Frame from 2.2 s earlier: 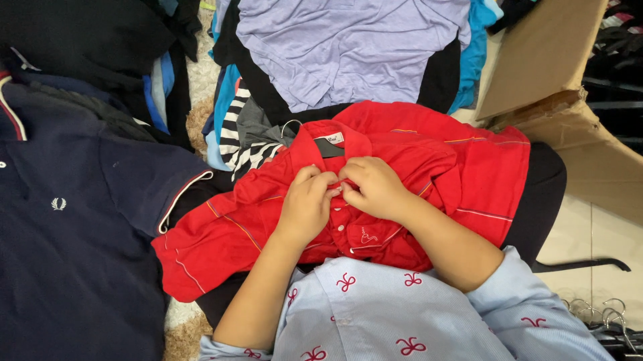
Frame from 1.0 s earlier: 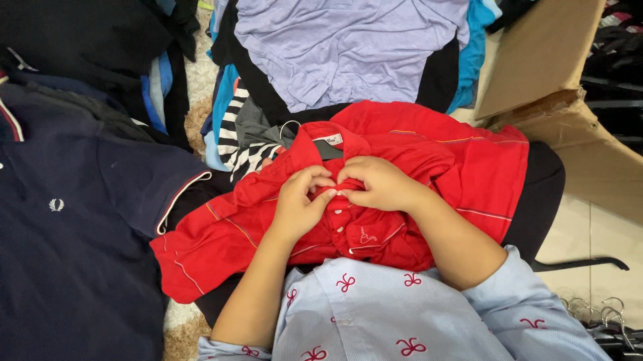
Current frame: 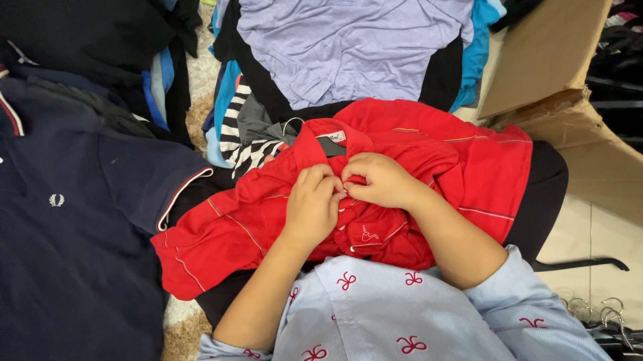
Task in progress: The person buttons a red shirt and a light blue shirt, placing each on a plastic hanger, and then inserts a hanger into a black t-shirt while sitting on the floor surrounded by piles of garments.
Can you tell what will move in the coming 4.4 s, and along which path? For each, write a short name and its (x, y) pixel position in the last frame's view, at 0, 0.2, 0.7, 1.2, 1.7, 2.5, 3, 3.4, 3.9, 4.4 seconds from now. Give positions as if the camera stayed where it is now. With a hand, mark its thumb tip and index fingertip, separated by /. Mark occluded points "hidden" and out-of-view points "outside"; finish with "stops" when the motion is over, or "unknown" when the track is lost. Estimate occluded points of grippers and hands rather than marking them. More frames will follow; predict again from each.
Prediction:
red striped polo shirt on a hanger: (377, 216) (376, 216) (365, 206) (357, 204) (360, 196) (354, 209) (351, 200) (382, 111) (341, 119) (351, 157)
left hand: (341, 194)/(337, 191) (334, 183)/(329, 180) (295, 182)/(273, 168) (284, 193)/(265, 181) (226, 234)/(204, 211) (226, 220)/(213, 197) (218, 200)/(182, 178) (314, 201)/(290, 173) (242, 214)/(249, 196) (162, 241)/(144, 229)
right hand: (347, 189)/(348, 184) (348, 190)/(346, 181) (370, 145)/(366, 137) (367, 185)/(379, 150) (534, 185)/(517, 166) (413, 184)/(404, 177) (464, 167)/(464, 161) (492, 164)/(484, 145) (504, 166)/(496, 143) (510, 154)/(515, 143)

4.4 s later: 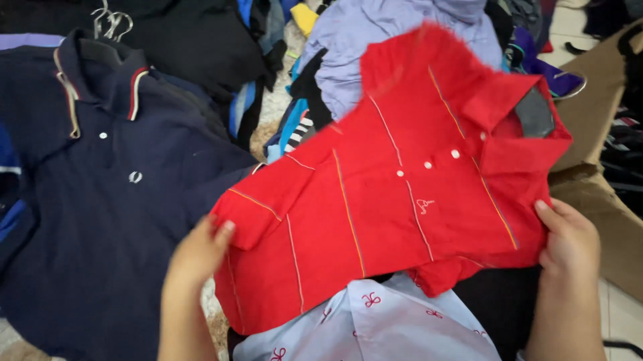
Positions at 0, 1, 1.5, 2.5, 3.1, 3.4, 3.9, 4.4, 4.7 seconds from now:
red striped polo shirt on a hanger: (382, 196) (359, 201) (61, 251) (111, 183) stops
light lavender-blue polo shirt: (347, 55) (347, 55) (347, 55) (347, 55) (347, 55) (347, 55) (347, 55) (414, 50) (435, 28)
coral pink garment: (347, 188) (347, 188) (347, 188) (347, 188) (386, 187) (381, 180) (402, 197) stops
left hand: (227, 220)/(209, 211) (200, 236)/(204, 230) outside (238, 205)/(235, 194) (337, 191)/(338, 163) (325, 172)/(325, 169) (389, 209)/(379, 186) (393, 208)/(375, 172) (362, 173)/(367, 163)
right hand: (534, 204)/(538, 196) (474, 219)/(466, 200) (182, 157)/(178, 147) (416, 200)/(419, 170) (429, 202)/(428, 180) (432, 192)/(434, 182) (427, 191)/(421, 181) (436, 128)/(435, 135) (441, 136)/(437, 132)

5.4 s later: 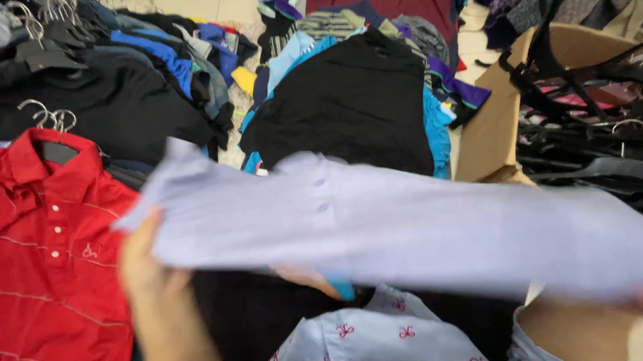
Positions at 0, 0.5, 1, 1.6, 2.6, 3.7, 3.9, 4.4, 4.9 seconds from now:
light lavender-blue polo shirt: (337, 226) (326, 282) (328, 287) (338, 287) stops
left hand: (169, 215)/(175, 201) (163, 313)/(147, 326) (195, 293)/(198, 290) (334, 250)/(320, 243) (330, 258)/(315, 258) (318, 268)/(313, 267) (314, 268)/(313, 263) (339, 284)/(328, 275) (325, 295)/(320, 290)
right hand: (602, 276)/(551, 247) (486, 272)/(452, 252) (429, 202)/(436, 198) (337, 244)/(331, 233) stops

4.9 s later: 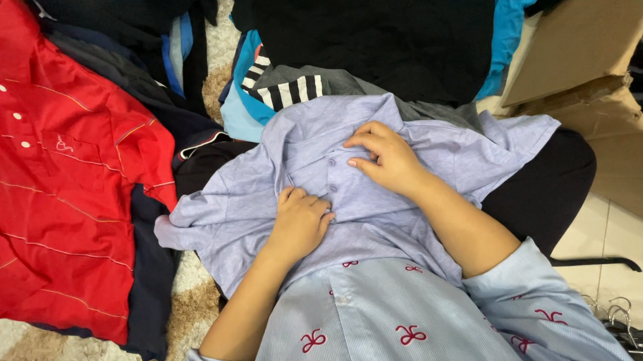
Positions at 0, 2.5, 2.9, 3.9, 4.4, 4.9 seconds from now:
light lavender-blue polo shirt: (347, 204) (353, 170) (353, 170) (353, 170) (353, 170) (342, 173)
black plastic hanger: hidden outside outside outside outside (536, 141)
right hand: (350, 161)/(346, 147) outside outside outside outside (477, 197)/(464, 202)

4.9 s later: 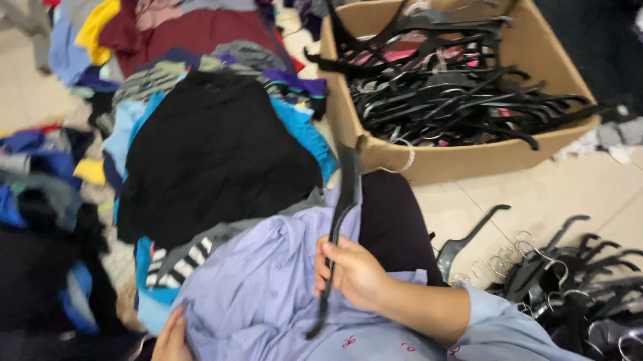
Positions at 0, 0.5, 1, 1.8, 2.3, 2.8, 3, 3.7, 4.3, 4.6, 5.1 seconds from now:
light lavender-blue polo shirt: (276, 286) (291, 312) (274, 321) (295, 299) (282, 306) (262, 292) (265, 290) (258, 287) (262, 285) (260, 282) (260, 287)
black plastic hanger: (348, 186) (325, 222) (285, 260) (231, 269) (223, 303) (221, 243) stops
left hand: (182, 320)/(183, 310) (172, 332)/(166, 305) (207, 349)/(203, 327) outside outside (240, 302)/(235, 300) (286, 321)/(273, 326) (259, 305)/(255, 299) (267, 303)/(259, 296) (264, 302)/(261, 300) (268, 300)/(266, 299)
right hand: (323, 246)/(321, 254) (371, 234)/(364, 229) (308, 265)/(304, 261) (309, 237)/(326, 230) (361, 219)/(333, 215) (291, 278)/(277, 261) (296, 304)/(296, 296) (262, 297)/(258, 295) (263, 295)/(261, 297) (264, 296)/(259, 297) (271, 295)/(268, 282)

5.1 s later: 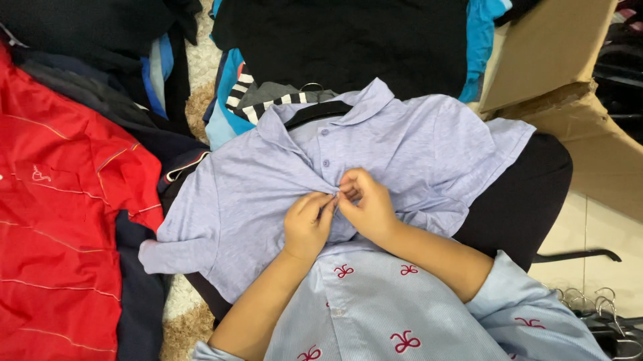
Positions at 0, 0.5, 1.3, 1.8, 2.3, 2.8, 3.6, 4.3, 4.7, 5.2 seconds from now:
left hand: (335, 199)/(335, 197) (332, 201)/(329, 196) (287, 149)/(288, 143) (320, 173)/(309, 172) (312, 162)/(312, 160) (314, 166)/(318, 159) (319, 163)/(321, 161) (313, 159)/(315, 161) (314, 158)/(315, 158) (314, 163)/(316, 164)
right hand: (340, 196)/(344, 183) (339, 197)/(343, 190) (331, 161)/(333, 160) (330, 166)/(333, 163) (332, 163)/(334, 161) (330, 163)/(331, 163) (329, 167)/(333, 168) (327, 157)/(325, 152) stops

